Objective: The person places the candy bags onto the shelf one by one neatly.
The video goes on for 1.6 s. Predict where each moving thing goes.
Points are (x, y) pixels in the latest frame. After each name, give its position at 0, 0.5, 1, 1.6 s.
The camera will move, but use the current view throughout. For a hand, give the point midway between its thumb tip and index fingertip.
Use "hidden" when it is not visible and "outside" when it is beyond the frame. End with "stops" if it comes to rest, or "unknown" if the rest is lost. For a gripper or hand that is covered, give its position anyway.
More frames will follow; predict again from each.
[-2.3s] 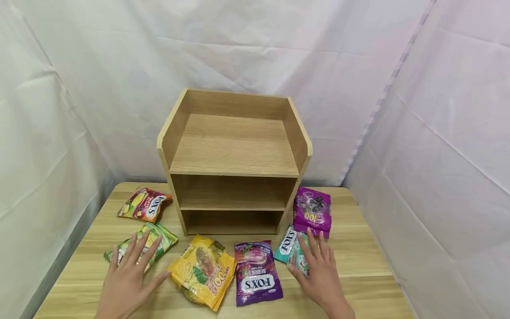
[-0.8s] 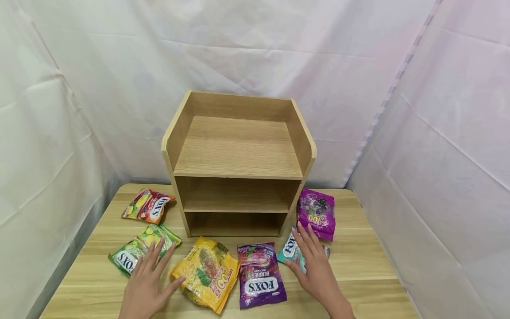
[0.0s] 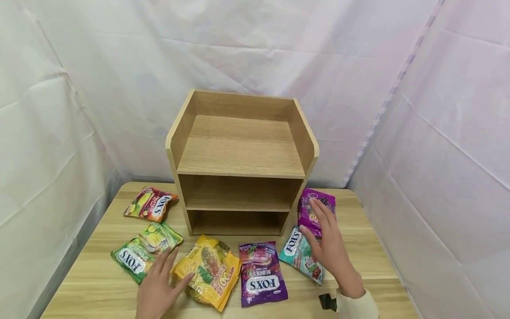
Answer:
left hand: (183, 264) (187, 268) (186, 270) (186, 276)
right hand: (308, 216) (329, 181) (316, 147) (310, 136)

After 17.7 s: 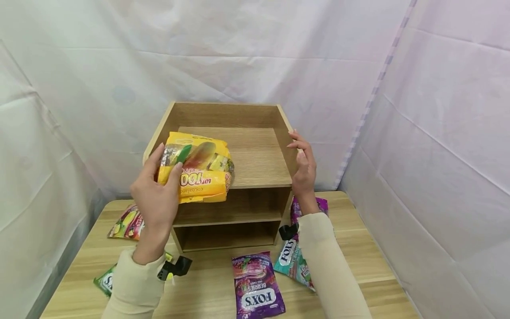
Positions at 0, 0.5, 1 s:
left hand: (169, 153) (175, 159) (208, 177)

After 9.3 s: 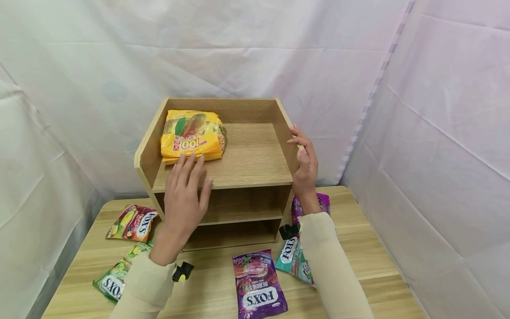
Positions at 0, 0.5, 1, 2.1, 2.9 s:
left hand: (206, 170) (212, 198) (211, 216) (217, 251) (227, 272)

